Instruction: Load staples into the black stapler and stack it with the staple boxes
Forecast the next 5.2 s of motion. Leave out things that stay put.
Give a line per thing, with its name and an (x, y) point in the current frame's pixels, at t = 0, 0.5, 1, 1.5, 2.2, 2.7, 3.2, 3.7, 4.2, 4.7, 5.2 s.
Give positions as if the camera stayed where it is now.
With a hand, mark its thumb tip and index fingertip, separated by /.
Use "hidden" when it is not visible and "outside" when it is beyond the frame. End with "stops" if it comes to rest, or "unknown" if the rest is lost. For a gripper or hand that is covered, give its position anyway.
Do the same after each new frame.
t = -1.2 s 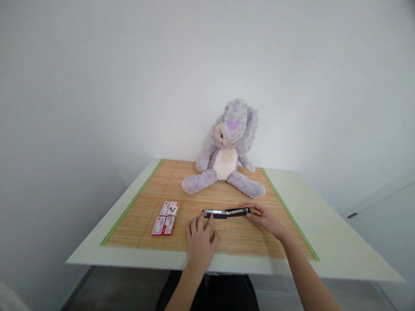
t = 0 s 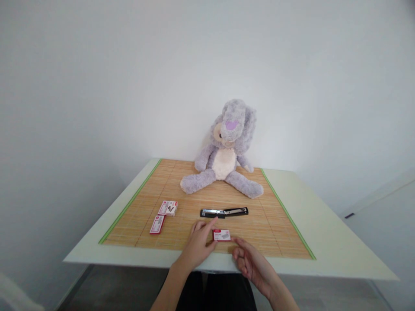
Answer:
black stapler: (221, 213) (221, 213) (221, 213) (221, 213) (221, 213) (221, 213) (221, 213) (221, 214) (222, 224) (222, 225) (224, 226)
red and white staple box: (221, 235) (222, 234) (222, 231) (209, 232) (218, 230) (219, 232) (219, 232) (218, 236) stops
left hand: (214, 241)/(219, 218) (215, 243)/(217, 228) (210, 239)/(211, 229) (210, 240)/(211, 230) (210, 240)/(210, 228) (216, 241)/(217, 229) (213, 239)/(214, 226) (206, 220)/(205, 210) (209, 230)/(209, 221) stops
right hand: (239, 239)/(232, 240) (233, 238)/(232, 230) (230, 238)/(227, 227) (215, 233)/(212, 235) (230, 229)/(231, 232) (231, 237)/(227, 227) (231, 239)/(226, 229) (218, 231)/(216, 227) (217, 225)/(213, 224) (215, 226)/(212, 224) (221, 232)/(220, 227)

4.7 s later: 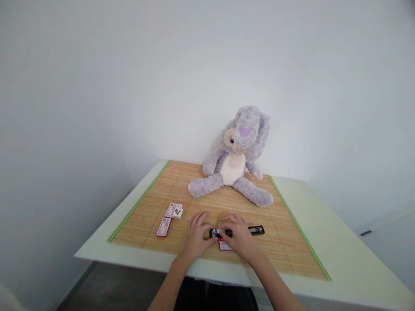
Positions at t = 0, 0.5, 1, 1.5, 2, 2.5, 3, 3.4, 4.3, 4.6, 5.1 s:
black stapler: (230, 232) (231, 234) (232, 233) (233, 234) (230, 233) (223, 231) (225, 232) (227, 229) (235, 223) stops
red and white staple box: (164, 226) (164, 226) (164, 226) (164, 226) (164, 226) (164, 226) (164, 226) (164, 226) (166, 227) (167, 228) (179, 232)
left hand: (217, 240)/(216, 229) (216, 240)/(216, 229) (216, 240)/(216, 229) (216, 240)/(216, 229) (217, 240)/(216, 230) (217, 242)/(216, 230) (217, 241)/(216, 229) (214, 238)/(216, 224) (169, 227)/(163, 220) (170, 228)/(166, 221) (185, 232)/(184, 220)
right hand: (222, 233)/(219, 231) (228, 240)/(227, 235) (233, 238)/(229, 224) (261, 239)/(258, 229) (247, 230)/(246, 221) (223, 235)/(220, 227) (227, 238)/(225, 229) (232, 234)/(233, 229) (238, 229)/(240, 228) stops

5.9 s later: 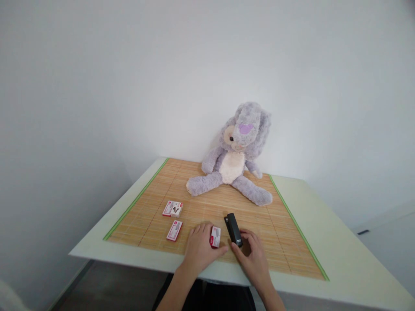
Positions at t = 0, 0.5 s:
left hand: (224, 249)/(217, 228) (227, 254)/(224, 234)

